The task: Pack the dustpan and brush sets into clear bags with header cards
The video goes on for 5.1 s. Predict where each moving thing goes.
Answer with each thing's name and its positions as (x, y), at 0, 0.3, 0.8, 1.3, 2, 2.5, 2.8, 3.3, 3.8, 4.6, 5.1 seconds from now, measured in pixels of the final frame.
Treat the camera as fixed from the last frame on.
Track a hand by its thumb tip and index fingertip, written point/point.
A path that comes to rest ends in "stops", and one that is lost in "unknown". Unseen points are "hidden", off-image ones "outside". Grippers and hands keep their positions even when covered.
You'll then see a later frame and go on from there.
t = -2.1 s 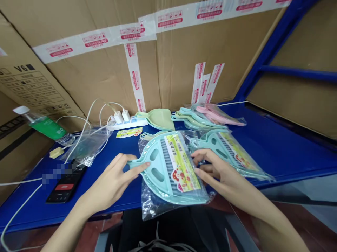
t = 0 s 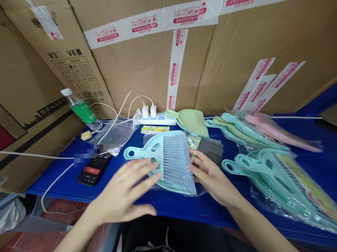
teal dustpan: (164, 167) (174, 159) (184, 153) (185, 155) (178, 158) (181, 129) (191, 116) (197, 117) (194, 117) (197, 119) (197, 119)
teal hand brush: (166, 160) (176, 151) (187, 146) (186, 148) (181, 151) (191, 154) (203, 155) (195, 151) (200, 148) (203, 149) (203, 149)
clear plastic bag: (171, 165) (179, 162) (124, 134) (117, 133) stops
teal dustpan: (287, 183) (287, 183) (287, 183) (287, 183) (287, 183) (287, 183) (287, 183) (287, 183) (287, 183) (286, 178) (265, 183)
teal hand brush: (282, 175) (282, 175) (282, 175) (282, 175) (282, 175) (282, 175) (282, 175) (282, 175) (282, 175) (283, 173) (262, 176)
clear plastic bag: (292, 188) (292, 188) (292, 188) (292, 188) (292, 188) (292, 188) (292, 188) (292, 188) (292, 188) (290, 182) (272, 186)
yellow header card: (305, 183) (305, 183) (305, 183) (305, 183) (305, 183) (305, 183) (305, 183) (305, 183) (305, 183) (315, 182) (298, 184)
left hand: (150, 189)/(160, 171) (154, 170)/(168, 164) (106, 150)/(119, 140) (107, 148)/(110, 142) (161, 163)/(159, 147) (164, 138)/(162, 126) (178, 113)/(174, 111) (183, 114)/(184, 111) (177, 115)/(180, 111) (268, 173)/(271, 158) (226, 171)/(250, 166)
right hand: (187, 161)/(180, 150) (199, 156)/(194, 144) (213, 152)/(212, 135) (212, 154)/(210, 135) (191, 173)/(185, 169) (190, 165)/(189, 169) (203, 171)/(197, 175) (183, 156)/(176, 151) (181, 156)/(188, 149) outside/(333, 197) outside

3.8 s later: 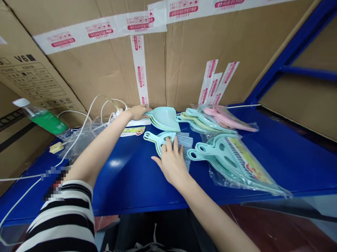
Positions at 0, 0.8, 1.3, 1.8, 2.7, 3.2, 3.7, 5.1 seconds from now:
teal dustpan: (232, 160) (235, 158) (219, 166) (141, 174) (126, 179) (128, 184) (117, 193) (149, 165)
teal hand brush: (228, 153) (232, 154) (217, 160) (139, 170) (124, 176) (125, 181) (115, 187) (148, 158)
clear plastic bag: (238, 162) (238, 161) (225, 167) (146, 175) (127, 179) (126, 185) (119, 190) (146, 164)
yellow header card: (246, 158) (249, 158) (236, 163) (146, 165) (122, 171) (126, 172) (123, 132) (113, 135)
left hand: (149, 117)/(152, 113) (214, 157)/(217, 144) (181, 161)/(199, 153) (102, 186)/(119, 170) (85, 196)/(103, 179) (81, 201)/(99, 184) (73, 210)/(93, 193) (127, 185)/(136, 167)
right hand: (153, 155)/(160, 147) (258, 167)/(253, 166) (255, 174)/(256, 184) (177, 163)/(176, 169) (140, 165)/(139, 172) (135, 177)/(126, 156) (133, 128)/(125, 126) (154, 160)/(156, 152)

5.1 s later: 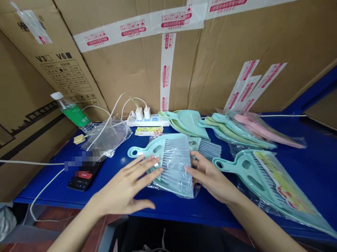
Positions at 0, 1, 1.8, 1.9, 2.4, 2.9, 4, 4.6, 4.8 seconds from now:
teal dustpan: (168, 168) (180, 156) (173, 161) (172, 162) (178, 161) (182, 121) (190, 120) (183, 118) (189, 119)
teal hand brush: (167, 160) (180, 149) (174, 154) (172, 157) (181, 157) (217, 166) (199, 151) (201, 145) (201, 146)
clear plastic bag: (173, 168) (123, 137) (107, 134) stops
left hand: (150, 187)/(161, 169) (106, 151)/(121, 140) (128, 152)/(121, 132) (139, 161)/(141, 139) (157, 170)/(163, 154) (166, 127)/(168, 114) (179, 116)/(182, 112) (168, 113)/(172, 113) (173, 119)/(179, 122)
right hand: (183, 165)/(180, 156) (196, 155)/(189, 144) (192, 161)/(182, 142) (191, 165)/(179, 145) (176, 190)/(175, 185) (210, 178)/(213, 184) (173, 156)/(178, 151) (182, 154)/(188, 147) (183, 153)/(188, 148)

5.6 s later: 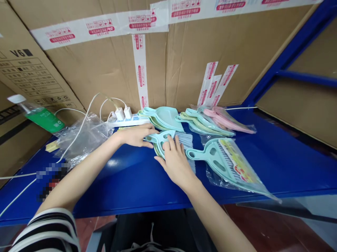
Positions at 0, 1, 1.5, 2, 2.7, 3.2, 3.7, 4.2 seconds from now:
teal hand brush: (173, 142) (171, 149) stops
teal dustpan: (226, 165) (226, 165) (227, 161) (219, 176) (144, 180) (128, 181) (119, 184) (109, 187)
teal hand brush: (222, 158) (222, 158) (226, 156) (218, 169) (140, 177) (121, 178) (112, 181) (103, 183)
clear plastic bag: (233, 167) (233, 167) (231, 163) (226, 177) (145, 181) (128, 181) (118, 184) (111, 185)
yellow header card: (239, 161) (239, 161) (236, 158) (229, 165) (152, 168) (138, 171) (129, 171) (129, 128)
left hand: (152, 145)/(159, 137) (146, 139)/(156, 139) (204, 160)/(201, 146) (187, 170)/(196, 154) (114, 190)/(126, 169) (100, 193)/(111, 172) (87, 198)/(95, 177) (77, 205)/(87, 182)
right hand: (157, 155)/(160, 146) (188, 164)/(183, 147) (241, 163)/(235, 165) (259, 171)/(260, 168) (162, 174)/(163, 174) (148, 170)/(149, 181) (133, 180)/(128, 166) (136, 125)/(128, 125)

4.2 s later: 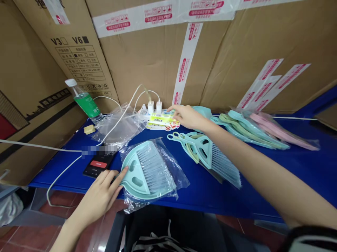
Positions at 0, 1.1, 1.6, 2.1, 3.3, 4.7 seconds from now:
teal dustpan: (146, 175) (187, 171) hidden hidden (238, 130) (215, 110)
teal hand brush: (145, 170) (179, 161) hidden hidden (259, 165) (241, 155)
clear plastic bag: (154, 174) (192, 174) (141, 129) (127, 124) (130, 120) (130, 120)
bagged pink dustpan set: (280, 130) (280, 130) (280, 130) (280, 130) (280, 130) (294, 126)
stack of bagged green and teal dustpans: (252, 130) (252, 130) (252, 130) (252, 130) (252, 130) (248, 118)
left hand: (121, 185)/(130, 166) (169, 198)/(174, 170) (124, 145)/(142, 135) (126, 138)/(127, 126) (198, 132)/(203, 114) (192, 103)/(193, 98)
right hand: (175, 119)/(164, 117) (201, 166)/(189, 151) unknown

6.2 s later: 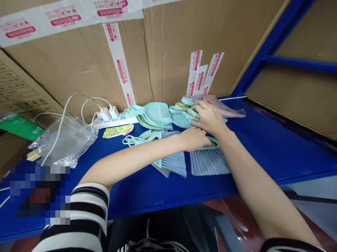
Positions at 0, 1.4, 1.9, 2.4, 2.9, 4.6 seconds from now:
teal hand brush: (206, 150) (191, 142) (170, 152) stops
bagged pink dustpan set: (222, 107) (224, 108) (223, 108) (224, 107) (223, 107) (207, 105)
teal dustpan: (182, 120) (182, 120) (182, 120) (182, 120) (186, 120) (158, 113)
left hand: (206, 142)/(212, 145) (171, 135)/(182, 131) (149, 149)/(157, 143) (154, 147)/(160, 142) (170, 122)/(169, 122) (147, 107)/(151, 105)
right hand: (191, 119)/(186, 112) (194, 120)/(191, 114) (193, 120)/(189, 114) (193, 120)/(189, 115) (193, 120)/(189, 114) (207, 106)/(202, 106)

